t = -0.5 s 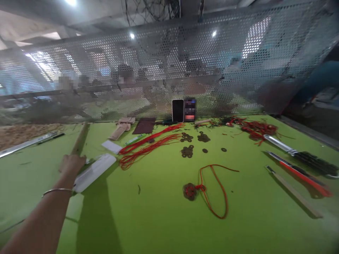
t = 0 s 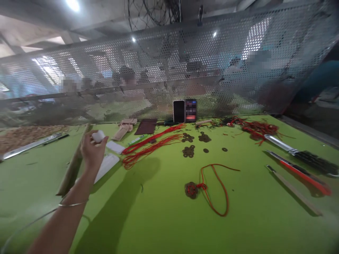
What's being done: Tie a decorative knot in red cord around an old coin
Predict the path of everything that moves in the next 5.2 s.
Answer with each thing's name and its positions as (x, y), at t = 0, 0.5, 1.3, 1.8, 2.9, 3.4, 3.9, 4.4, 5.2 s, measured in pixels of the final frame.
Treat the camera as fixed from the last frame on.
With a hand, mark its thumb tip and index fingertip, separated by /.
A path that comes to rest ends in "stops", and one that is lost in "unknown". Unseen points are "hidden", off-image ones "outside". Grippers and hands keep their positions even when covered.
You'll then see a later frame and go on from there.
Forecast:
small white earbud case: (99, 136) (109, 142) (125, 152) (126, 153) (128, 150) (129, 149) (129, 149) (131, 148) (137, 142)
white earbud: hidden (174, 179) (128, 150) hidden hidden hidden hidden hidden hidden

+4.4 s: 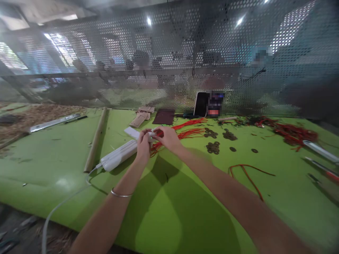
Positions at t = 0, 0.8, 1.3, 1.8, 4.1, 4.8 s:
coin charm with knotted red cord: hidden (221, 185) (223, 178) (226, 176) (240, 187) (237, 181)
long white power bank with cable: (119, 155) (119, 155) (119, 155) (119, 155) (134, 148) (140, 149)
left hand: (149, 133)/(150, 131) (153, 134)/(156, 129) (230, 181)/(228, 180) (239, 180)/(238, 177) (127, 148)/(123, 145) (221, 175)/(225, 169)
right hand: (153, 138)/(153, 133) (246, 190)/(241, 184) (246, 179)/(241, 178) (244, 182)/(237, 177) (253, 184)/(247, 182) (253, 182)/(249, 179)

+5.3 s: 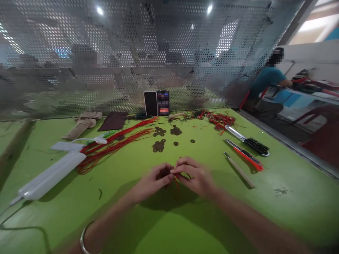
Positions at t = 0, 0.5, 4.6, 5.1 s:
coin charm with knotted red cord: (174, 177) (163, 170) (154, 163) (156, 165)
left hand: (176, 176)/(178, 174) (166, 163)/(167, 169) (160, 164)/(161, 164) (161, 163)/(162, 165)
right hand: (176, 175)/(172, 173) (170, 191)/(163, 187) unknown

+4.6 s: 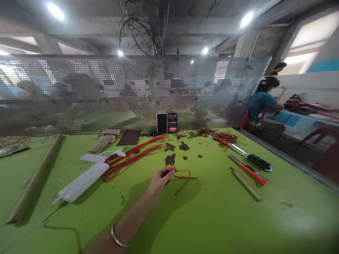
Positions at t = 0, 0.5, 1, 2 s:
coin charm with knotted red cord: (171, 171) (173, 173) (169, 170) (182, 185)
left hand: (177, 171)/(176, 173) (178, 171)/(177, 174) (173, 167)/(173, 171) (188, 186)/(187, 192)

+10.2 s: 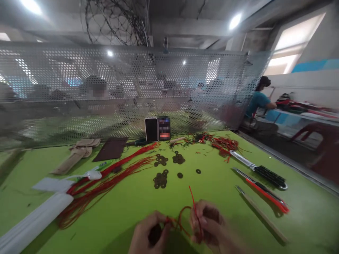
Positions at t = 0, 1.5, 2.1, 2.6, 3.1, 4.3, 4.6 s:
coin charm with knotted red cord: (165, 226) (165, 227) (167, 234) (170, 240) (169, 238) (170, 241) (174, 249)
left hand: (171, 223)/(171, 230) (171, 226)/(173, 225) (176, 233)/(179, 239) (179, 239)/(179, 249) (179, 238)/(180, 250) (182, 239)/(181, 250) (185, 249)/outside
right hand: (200, 222)/(200, 221) outside (184, 233)/(176, 227) (185, 227)/(179, 227) (184, 228)/(179, 226) (185, 228)/(180, 227) (191, 207)/(187, 207)

